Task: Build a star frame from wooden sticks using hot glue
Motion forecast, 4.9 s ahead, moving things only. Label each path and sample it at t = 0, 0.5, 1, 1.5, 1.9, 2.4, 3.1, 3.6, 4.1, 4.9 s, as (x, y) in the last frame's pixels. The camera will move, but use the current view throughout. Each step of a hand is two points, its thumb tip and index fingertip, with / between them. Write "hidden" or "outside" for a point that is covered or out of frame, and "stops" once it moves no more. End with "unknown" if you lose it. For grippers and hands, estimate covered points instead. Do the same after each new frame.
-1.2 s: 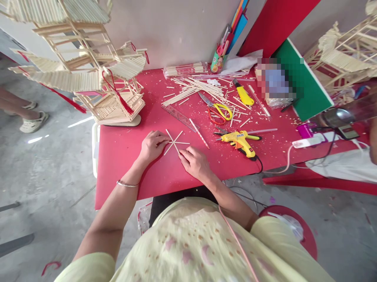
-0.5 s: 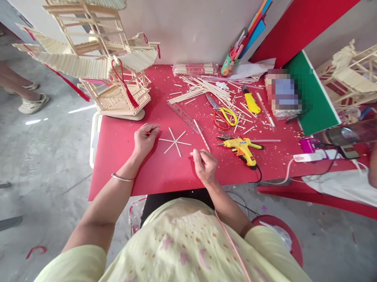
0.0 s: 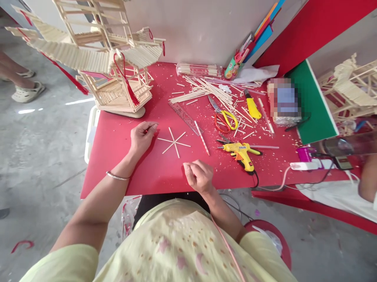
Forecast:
clear plastic ruler: (184, 118) (184, 118) (184, 118) (184, 118) (184, 118) (184, 118) (182, 113) (183, 99) (176, 112) (172, 114)
left hand: (155, 126)/(157, 125) (156, 128)/(158, 128) (157, 128)/(159, 129) (159, 131)/(162, 131) (160, 131)/(162, 132) (159, 130)/(161, 132) (157, 128)/(159, 129) (156, 127)/(159, 129) (154, 124)/(156, 124) (137, 118)/(129, 121)
right hand: (186, 165)/(184, 166) (186, 164)/(183, 166) (183, 166)/(181, 167) (182, 163)/(181, 165) (181, 163)/(179, 163) (197, 149)/(194, 145) (188, 124)/(187, 114) (183, 102)/(187, 104) (176, 111)/(179, 115) (176, 114)/(179, 118)

